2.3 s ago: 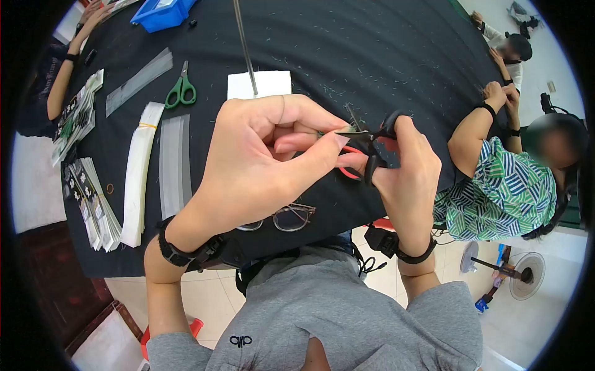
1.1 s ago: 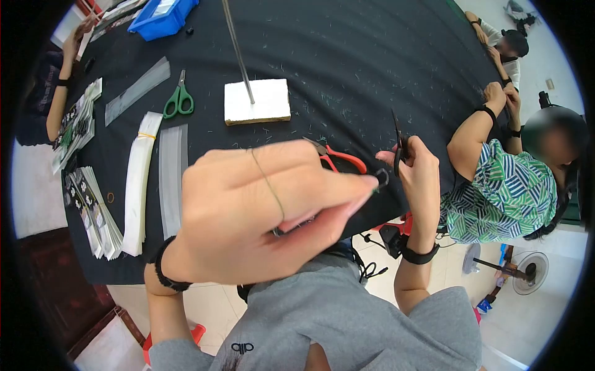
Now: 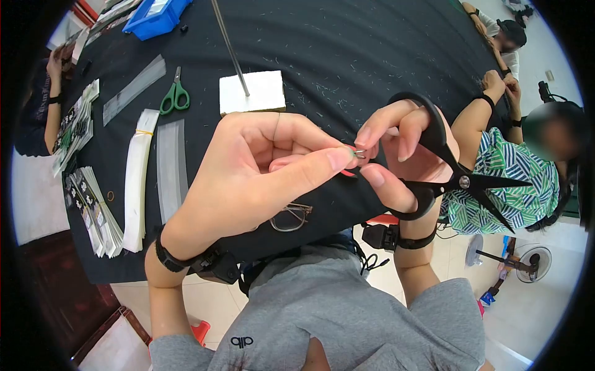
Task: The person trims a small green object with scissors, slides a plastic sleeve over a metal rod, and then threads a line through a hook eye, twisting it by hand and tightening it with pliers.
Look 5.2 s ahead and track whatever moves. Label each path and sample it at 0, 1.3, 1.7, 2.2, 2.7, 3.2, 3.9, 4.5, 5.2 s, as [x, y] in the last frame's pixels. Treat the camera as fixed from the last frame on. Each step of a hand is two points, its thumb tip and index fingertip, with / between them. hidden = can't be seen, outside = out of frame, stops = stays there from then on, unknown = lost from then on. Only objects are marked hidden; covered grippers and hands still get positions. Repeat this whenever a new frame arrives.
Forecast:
black scissors: [456, 181] [399, 134] [370, 139] [367, 140] [371, 147] [389, 125] stops
small fish hook with green knot: [358, 153] [347, 121] [341, 125] [335, 123] [341, 125] [352, 123] [355, 131] [359, 139] [357, 140]
thin green fishing line: [276, 128] [260, 115] [259, 121] [261, 125] [262, 126] [261, 113] [272, 116] [274, 121] [268, 120]
left hand: [336, 159]/[333, 160] [329, 138]/[332, 130] [325, 139]/[330, 125] [324, 140]/[326, 129] [320, 139]/[325, 127] [327, 132]/[333, 124] [332, 140]/[343, 136] [334, 150]/[346, 145] [341, 150]/[350, 145]
right hand: [360, 177]/[405, 151] [321, 177]/[375, 113] [323, 165]/[384, 152] [329, 157]/[386, 156] [340, 151]/[386, 161] [386, 132]/[396, 135] [390, 113]/[386, 97] [354, 148]/[364, 129] [354, 146]/[367, 132]

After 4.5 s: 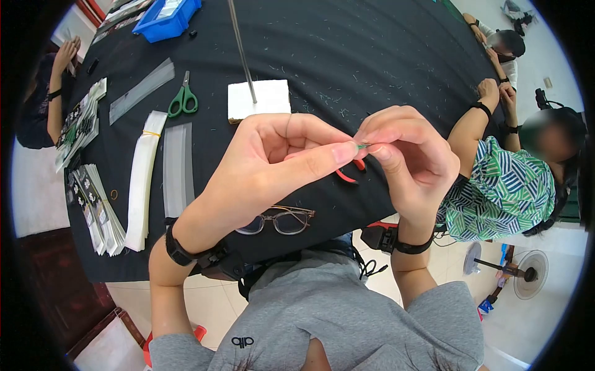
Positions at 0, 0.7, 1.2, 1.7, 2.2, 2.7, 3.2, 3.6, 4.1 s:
small fish hook with green knot: [363, 146] [361, 146] outside outside outside outside outside outside outside
thin green fishing line: [287, 126] [283, 126] outside [163, 8] [169, 18] [176, 15] [206, 32] hidden hidden
clear plastic sleeve: [178, 170] [178, 170] [178, 170] [178, 170] [178, 170] [178, 170] [178, 170] [178, 170] [165, 155]
left hand: [341, 154]/[352, 150] [348, 153]/[355, 150] [51, 87]/[83, 93] [132, 75]/[144, 70] [162, 72]/[174, 70] [162, 72]/[174, 68] [195, 54]/[219, 75] [220, 61]/[230, 82] [219, 64]/[226, 82]
right hand: [359, 153]/[367, 136] [358, 151]/[371, 139] outside outside outside outside outside [195, 162]/[188, 141] [183, 157]/[165, 142]

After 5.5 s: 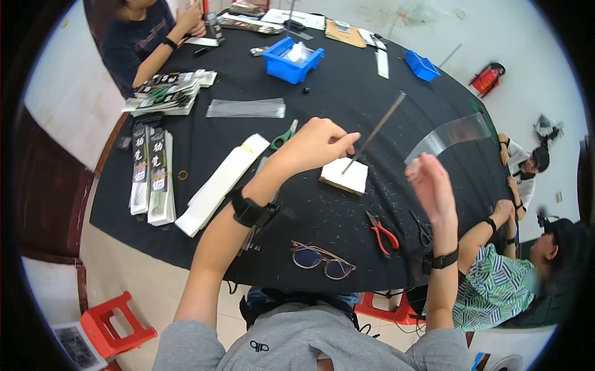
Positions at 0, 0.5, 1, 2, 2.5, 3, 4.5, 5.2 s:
clear plastic sleeve: [448, 135] [440, 101] [436, 72] [428, 65] [434, 69] [426, 67] [389, 113] [228, 58]
left hand: [358, 138]/[348, 150] [361, 142]/[348, 154] [361, 141]/[349, 154] [360, 142]/[348, 154] [361, 142]/[352, 154] [361, 144]/[354, 153] [402, 93]/[401, 87] [120, 182]/[169, 148]
right hand: [426, 156]/[419, 159] [443, 99]/[430, 93] [430, 76]/[421, 71] [419, 75]/[410, 71] [429, 79]/[420, 73] [415, 83]/[406, 79] [378, 131]/[385, 111] [245, 65]/[245, 64]

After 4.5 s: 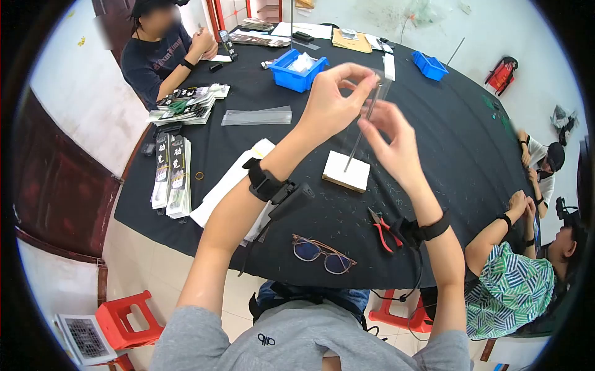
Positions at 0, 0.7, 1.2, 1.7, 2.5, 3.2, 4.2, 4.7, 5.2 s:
clear plastic sleeve: [374, 107] [232, 73] [253, 115] [259, 115] stops
small metal fish hook: hidden hidden hidden hidden hidden hidden [443, 180] [443, 182] [475, 150]
left hand: [376, 85]/[377, 80] [134, 130]/[156, 119] [167, 161]/[176, 158] [183, 212]/[182, 216] [165, 285]/[147, 309] [329, 349]/[336, 342] [342, 260]/[360, 247] [347, 257]/[362, 244] [361, 218]/[380, 213]
right hand: [360, 124]/[368, 105] [244, 78]/[245, 77] [248, 127]/[257, 121] [253, 141]/[264, 133] [283, 151]/[293, 145] [454, 158]/[453, 157] [442, 181]/[443, 181] [444, 185]/[444, 182] [480, 154]/[481, 145]

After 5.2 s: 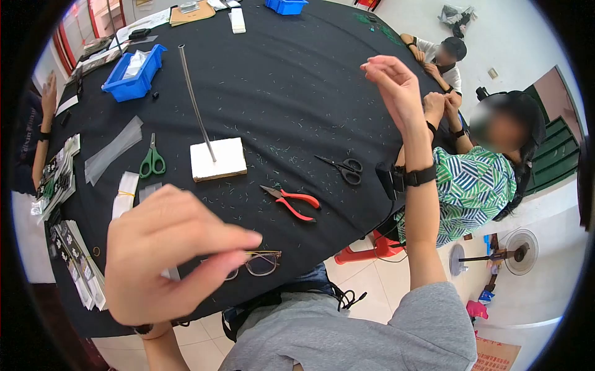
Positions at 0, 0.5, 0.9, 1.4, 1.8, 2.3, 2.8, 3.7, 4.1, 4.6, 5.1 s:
thin green fishing line: hidden hidden hidden hidden hidden [274, 157] [249, 172] [227, 176] [235, 168] [220, 182] [217, 187]
small metal fish hook: [363, 68] [295, 145] [283, 167] [280, 160] [280, 164] [298, 150] [269, 205] [219, 228] [218, 231] [210, 240] [216, 246]
left hand: [230, 253]/[247, 240] [296, 201]/[291, 137] [275, 185]/[283, 170] [258, 177]/[264, 166] [256, 176]/[267, 165] [243, 175]/[239, 175] [202, 154]/[221, 167] [190, 140]/[221, 147] unknown
right hand: [372, 71]/[370, 60] [313, 150]/[302, 122] [294, 170]/[289, 142] [305, 142]/[298, 119] [292, 170]/[283, 154] [300, 156]/[300, 153] [280, 193]/[274, 189] [225, 229]/[219, 225] [226, 233]/[220, 230] [218, 243]/[210, 239] [223, 246]/[215, 244]

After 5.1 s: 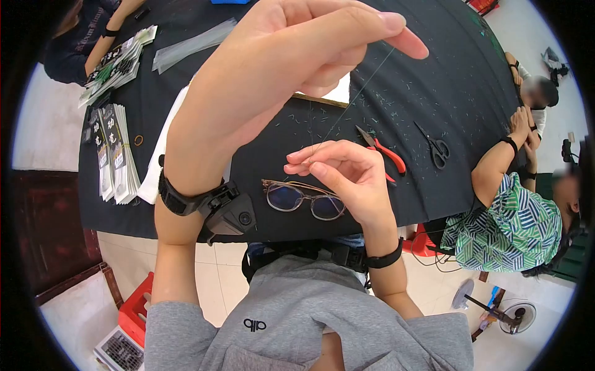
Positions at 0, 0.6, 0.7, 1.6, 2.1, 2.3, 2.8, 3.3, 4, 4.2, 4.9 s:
thin green fishing line: [361, 90] [328, 112] [356, 120] [413, 123] [378, 77] [380, 80] [381, 82] [371, 87] [384, 82] [378, 81] [367, 108]
small metal fish hook: [306, 165] [340, 153] [361, 145] [388, 141] hidden hidden hidden hidden [429, 139] [427, 138] [411, 163]
left hand: [400, 1]/[416, 48] [340, 11]/[347, 63] [361, 68]/[320, 110] unknown
right hand: [314, 169]/[306, 163] [347, 158]/[341, 151] [364, 150]/[362, 143] [395, 163]/[404, 144] [412, 157]/[427, 136] [412, 155]/[427, 136] [410, 148]/[421, 134] [395, 161]/[403, 143] [426, 151]/[442, 144] [422, 148]/[437, 140] [417, 172]/[425, 162]

